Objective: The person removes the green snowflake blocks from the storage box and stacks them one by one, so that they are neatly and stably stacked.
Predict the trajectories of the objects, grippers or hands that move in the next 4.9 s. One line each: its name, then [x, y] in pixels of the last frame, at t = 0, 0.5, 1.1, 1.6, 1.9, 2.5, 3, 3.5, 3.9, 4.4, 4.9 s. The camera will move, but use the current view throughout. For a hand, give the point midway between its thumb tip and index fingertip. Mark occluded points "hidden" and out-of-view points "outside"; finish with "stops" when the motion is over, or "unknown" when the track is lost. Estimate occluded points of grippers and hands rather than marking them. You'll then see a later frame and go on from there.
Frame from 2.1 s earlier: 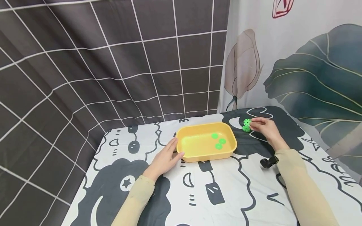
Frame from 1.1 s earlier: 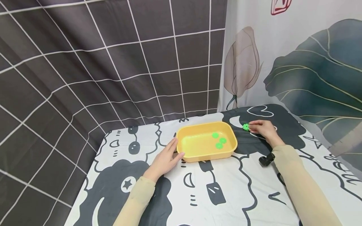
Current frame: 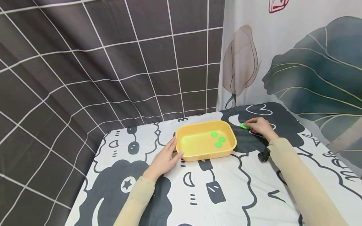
right hand: [249, 124] [251, 124] [250, 126] [250, 126] [249, 126] [248, 126] [248, 126] [249, 125] [251, 119] [237, 115] [223, 116]

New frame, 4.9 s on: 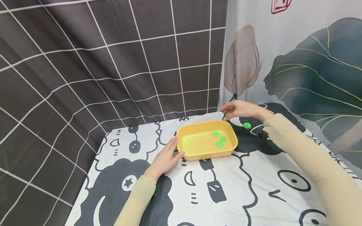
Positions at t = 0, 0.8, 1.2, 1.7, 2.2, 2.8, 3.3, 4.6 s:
green snowflake block: [219, 144] [219, 144] [219, 144] [218, 144] [219, 144] [219, 144] [218, 141] [236, 107]
right hand: [225, 116] [217, 134] [220, 142] [221, 145] [222, 146] [223, 144] [219, 137] [242, 104]

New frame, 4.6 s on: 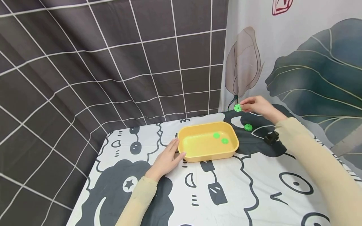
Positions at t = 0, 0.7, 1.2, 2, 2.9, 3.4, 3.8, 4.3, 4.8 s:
green snowflake block: [238, 108] [248, 114] [249, 121] [248, 126] stops
right hand: [243, 105] [254, 112] [255, 119] [254, 124] [256, 124] [256, 118] [251, 115] [232, 113] [220, 118]

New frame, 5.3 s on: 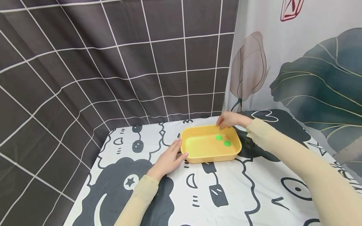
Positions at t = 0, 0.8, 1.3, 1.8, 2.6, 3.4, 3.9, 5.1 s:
green snowflake block: [219, 137] [218, 138] [216, 143] [215, 145] [215, 144] [215, 143] [220, 130] [249, 120]
right hand: [221, 128] [221, 138] [219, 143] [219, 146] [219, 145] [219, 141] [224, 127] [254, 118]

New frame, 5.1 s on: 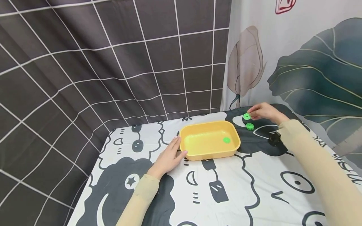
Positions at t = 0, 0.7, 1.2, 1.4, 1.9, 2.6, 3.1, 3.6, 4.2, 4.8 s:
green snowflake block: [247, 116] [250, 124] stops
right hand: [252, 114] [256, 121] [257, 123] [257, 123] [257, 124] [257, 120] [248, 113] [231, 111] [222, 121] [224, 133]

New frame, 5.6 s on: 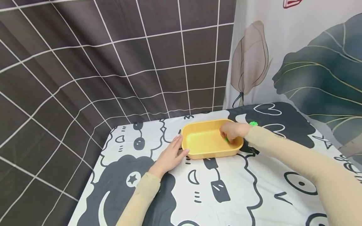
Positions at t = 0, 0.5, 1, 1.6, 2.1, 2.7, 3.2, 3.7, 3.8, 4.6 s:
green snowflake block: [227, 140] [224, 141] [217, 144] [214, 143] [215, 131] [233, 114] [252, 115] [255, 122] stops
right hand: [232, 140] [227, 143] [220, 146] [218, 141] [219, 129] [238, 112] [258, 113] [262, 119] stops

